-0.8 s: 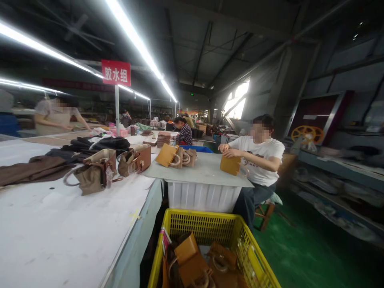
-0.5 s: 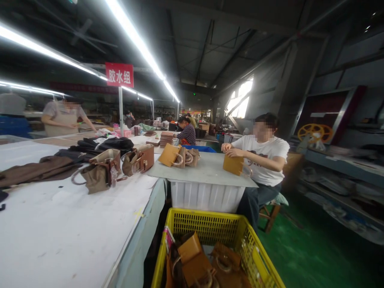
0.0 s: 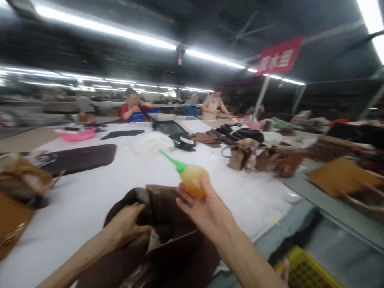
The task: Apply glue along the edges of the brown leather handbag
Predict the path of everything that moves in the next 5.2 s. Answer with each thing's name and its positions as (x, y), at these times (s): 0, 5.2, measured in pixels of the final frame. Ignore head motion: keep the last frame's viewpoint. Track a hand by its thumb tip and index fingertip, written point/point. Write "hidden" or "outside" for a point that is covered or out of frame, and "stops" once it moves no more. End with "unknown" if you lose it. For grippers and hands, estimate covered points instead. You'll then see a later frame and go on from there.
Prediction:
glue bottle with green nozzle: (193, 179) (222, 231)
right hand: (196, 175)/(185, 177) (225, 241)/(230, 220)

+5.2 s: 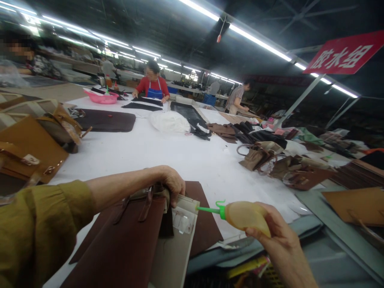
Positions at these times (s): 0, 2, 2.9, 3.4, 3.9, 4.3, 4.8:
brown leather and olive fabric handbag: hidden (147, 246) (148, 248) (149, 251) (150, 253) (173, 207) (168, 198)
glue bottle with green nozzle: (243, 216) (246, 225) (244, 235) (239, 260) (233, 279) (257, 238) (240, 216)
right hand: (247, 225)/(252, 209) (250, 233)/(254, 219) (246, 240)/(248, 225) (243, 271)/(245, 247) outside/(235, 262) (260, 244)/(258, 226) (244, 222)/(251, 208)

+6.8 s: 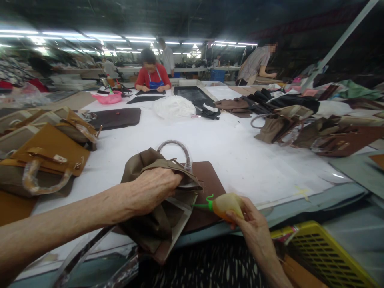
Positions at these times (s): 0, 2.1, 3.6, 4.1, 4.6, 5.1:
brown leather and olive fabric handbag: (160, 204) (155, 220) stops
glue bottle with green nozzle: (226, 206) (232, 224) (223, 268) (228, 263) (225, 267) (225, 267)
left hand: (170, 188)/(173, 190) (164, 205)/(170, 202) (165, 201)/(172, 201) (167, 202)/(170, 200) (169, 203)/(175, 195) (168, 202)/(174, 194)
right hand: (228, 209)/(229, 198) (233, 228)/(237, 214) (225, 272)/(224, 253) (230, 264)/(229, 249) (226, 267)/(223, 257) (225, 273)/(230, 254)

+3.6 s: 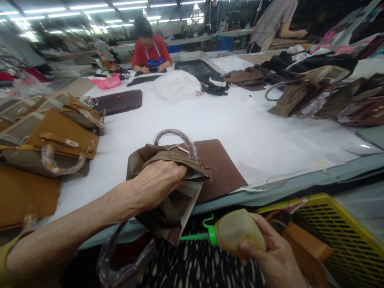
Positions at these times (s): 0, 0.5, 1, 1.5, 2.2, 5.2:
brown leather and olive fabric handbag: (165, 192) (166, 192) (166, 192) (167, 192) (167, 192) (185, 159)
glue bottle with green nozzle: (236, 232) (241, 228) (238, 231) (239, 231) (240, 235) (213, 85)
left hand: (175, 175)/(183, 176) (177, 177)/(180, 175) (179, 177)/(185, 170) (178, 177)/(184, 170) (179, 177)/(182, 173) (168, 181)/(168, 181)
right hand: (239, 235)/(237, 220) (244, 228)/(241, 216) (240, 231)/(235, 223) (239, 236)/(243, 221) (243, 237)/(243, 225) (224, 74)/(213, 81)

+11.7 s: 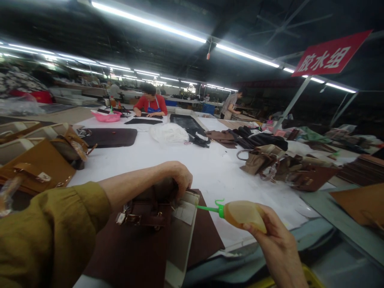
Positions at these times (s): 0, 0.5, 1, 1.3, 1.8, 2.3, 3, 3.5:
brown leather and olive fabric handbag: hidden hidden hidden (148, 237) (149, 237) (149, 238) (150, 237) (157, 229)
glue bottle with green nozzle: (242, 214) (236, 221) (237, 216) (234, 226) (235, 227) (235, 236) (226, 257) (228, 265)
right hand: (244, 220)/(249, 208) (237, 227)/(240, 214) (238, 222)/(243, 210) (237, 233)/(241, 220) (237, 233)/(241, 220) (237, 243)/(240, 229) (228, 266)/(230, 250) (231, 272)/(232, 253)

